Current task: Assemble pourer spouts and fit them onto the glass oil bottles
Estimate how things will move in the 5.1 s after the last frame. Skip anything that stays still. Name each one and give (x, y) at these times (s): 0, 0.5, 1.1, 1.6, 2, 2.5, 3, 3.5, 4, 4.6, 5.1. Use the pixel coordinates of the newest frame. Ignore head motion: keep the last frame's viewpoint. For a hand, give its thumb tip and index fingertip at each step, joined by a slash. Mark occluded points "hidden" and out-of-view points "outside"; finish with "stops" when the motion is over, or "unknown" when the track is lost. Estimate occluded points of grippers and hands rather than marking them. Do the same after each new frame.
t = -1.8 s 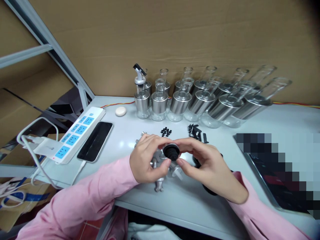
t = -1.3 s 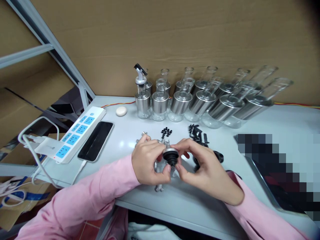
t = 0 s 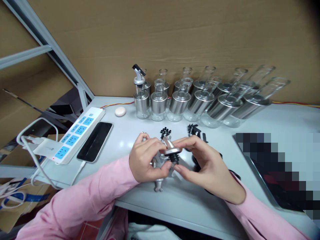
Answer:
silver pourer spout with black stopper: (172, 151) (173, 153) (171, 157) (172, 158) (173, 158) (174, 159) (175, 159) (178, 163) (182, 166) (183, 154) (180, 164)
black flip lever cap: hidden hidden hidden hidden hidden hidden hidden hidden hidden (197, 128) (195, 147)
left hand: (168, 160)/(167, 154) (177, 171)/(171, 151) (177, 166)/(175, 156) (173, 164)/(175, 157) (176, 165)/(175, 157) (177, 165)/(174, 158) (177, 165)/(176, 158) (178, 168)/(181, 163) (182, 170)/(185, 164) (184, 157)/(184, 155) (183, 170)/(188, 153)
right hand: (174, 163)/(176, 150) (175, 166)/(181, 159) (181, 159)/(180, 154) (194, 148)/(192, 150) (207, 143)/(206, 145) (204, 138)/(202, 139) (194, 144)/(192, 142) (197, 139)/(195, 140) (199, 138)/(191, 141) (200, 129)/(196, 131) (196, 143)/(191, 145)

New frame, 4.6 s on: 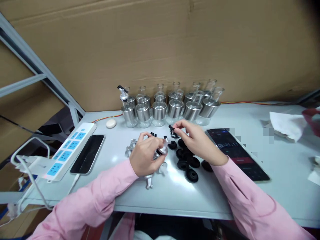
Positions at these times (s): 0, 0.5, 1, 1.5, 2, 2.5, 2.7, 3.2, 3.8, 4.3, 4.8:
silver pourer spout with black stopper: (162, 149) (160, 157) (160, 153) (162, 154) (162, 159) (163, 162) (164, 162) (163, 164) (164, 163) (170, 142) (166, 139)
black flip lever cap: (172, 129) (168, 142) (166, 144) (168, 147) (169, 152) (169, 153) (169, 155) (168, 155) (170, 156) (175, 135) (174, 134)
left hand: (164, 152)/(163, 150) (165, 163)/(163, 146) (165, 158)/(163, 136) (163, 159)/(167, 140) (168, 164)/(167, 145) (173, 173)/(169, 144) (173, 175)/(169, 146) (173, 172)/(164, 139) (175, 175)/(169, 147) (165, 154)/(164, 144) (150, 134)/(149, 121)
right hand: (174, 129)/(172, 131) (167, 138)/(167, 141) (166, 140)/(164, 143) (165, 144)/(164, 144) (172, 158)/(159, 152) (172, 161)/(157, 155) (170, 162)/(156, 157) (168, 166)/(161, 162) (170, 151)/(161, 160) (173, 129)/(167, 138) (174, 127)/(165, 133)

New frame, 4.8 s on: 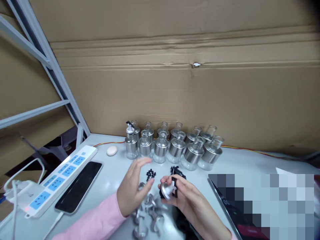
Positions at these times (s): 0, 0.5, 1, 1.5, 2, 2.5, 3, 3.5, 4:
silver pourer spout with black stopper: (166, 190) (168, 190) (178, 183) (194, 178) (186, 173) (182, 174) (183, 176) (180, 183) (185, 194)
black flip lever cap: (174, 186) (176, 185) (186, 177) (192, 167) (183, 163) (187, 163) (185, 164) (181, 168) (182, 177)
glass oil bottle with steel sleeve: (145, 147) (146, 146) (146, 148) (167, 218) (169, 221) (169, 219) (170, 222) (172, 225) (176, 234)
left hand: (150, 176)/(151, 162) (147, 148)/(152, 140) (153, 152)/(156, 140) (186, 232)/(178, 196) (185, 239)/(182, 209) (184, 238)/(170, 194) outside/(162, 188) outside/(164, 189) outside/(171, 185)
right hand: (175, 178)/(166, 181) (176, 178)/(167, 182) (187, 171)/(176, 173) (195, 165)/(191, 162) (189, 170)/(185, 169) (192, 176)/(189, 156) (190, 177)/(189, 157) (185, 184)/(179, 161) (191, 196)/(185, 161)

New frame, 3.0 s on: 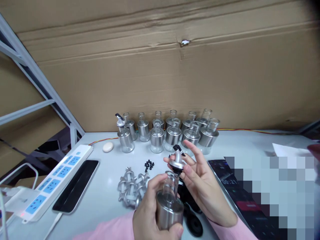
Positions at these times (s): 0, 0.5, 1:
silver pourer spout with black stopper: (177, 162) (175, 169) (179, 179)
black flip lever cap: (179, 149) (175, 154) (176, 162)
glass oil bottle with steel sleeve: (170, 208) (171, 211) (174, 219)
left hand: (177, 226)/(159, 177) (181, 234)/(161, 177) outside/(167, 172)
right hand: (184, 161)/(183, 142) (179, 169)/(173, 147) (186, 179)/(178, 146)

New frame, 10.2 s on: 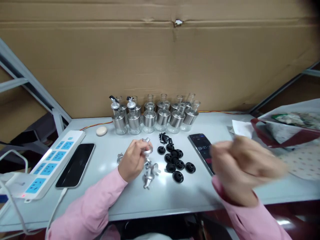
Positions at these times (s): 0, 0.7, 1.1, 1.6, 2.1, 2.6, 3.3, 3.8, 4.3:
silver pourer spout: (147, 146) (135, 137) (139, 141) (141, 142) (142, 141) (152, 152) (155, 153) stops
small black nozzle tip: hidden hidden hidden hidden hidden (163, 138) (160, 143) (159, 144) (161, 146)
left hand: (143, 151)/(149, 152) (133, 140)/(137, 140) (136, 142)/(136, 144) (136, 142)/(137, 143) (137, 142)/(138, 143) (146, 153)/(149, 154) (148, 153)/(152, 154) stops
right hand: (201, 141)/(232, 166) (168, 140)/(174, 151) (155, 144)/(152, 142) (147, 143)/(144, 143) (150, 142)/(148, 142) (162, 140)/(166, 139) (160, 146)/(162, 145) (160, 146)/(161, 145) (161, 145)/(154, 141)

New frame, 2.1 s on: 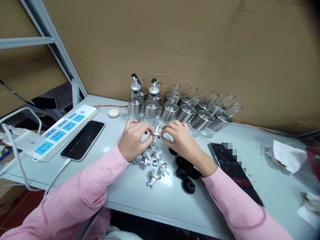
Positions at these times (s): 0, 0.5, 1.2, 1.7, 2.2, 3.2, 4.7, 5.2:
silver pourer spout: (157, 133) (167, 149) (170, 151) (170, 150) (172, 152) (171, 150) (198, 165) (201, 155)
small black nozzle tip: hidden (185, 136) (179, 141) (179, 142) (181, 146) hidden hidden (204, 143)
black rubber stopper: hidden hidden hidden hidden hidden hidden (182, 170) (176, 161)
left hand: (151, 133)/(152, 134) (159, 148)/(163, 150) (162, 149)/(167, 152) (162, 148)/(167, 150) (163, 150)/(168, 152) (164, 148)/(169, 150) (168, 163)/(170, 162) (169, 157)/(172, 157)
right hand: (163, 137)/(162, 136) (183, 139)/(189, 139) (179, 145)/(182, 144) (179, 145)/(182, 144) (180, 144)/(172, 137) (178, 142)/(168, 140) (188, 151)/(188, 162) (203, 138)/(193, 149)

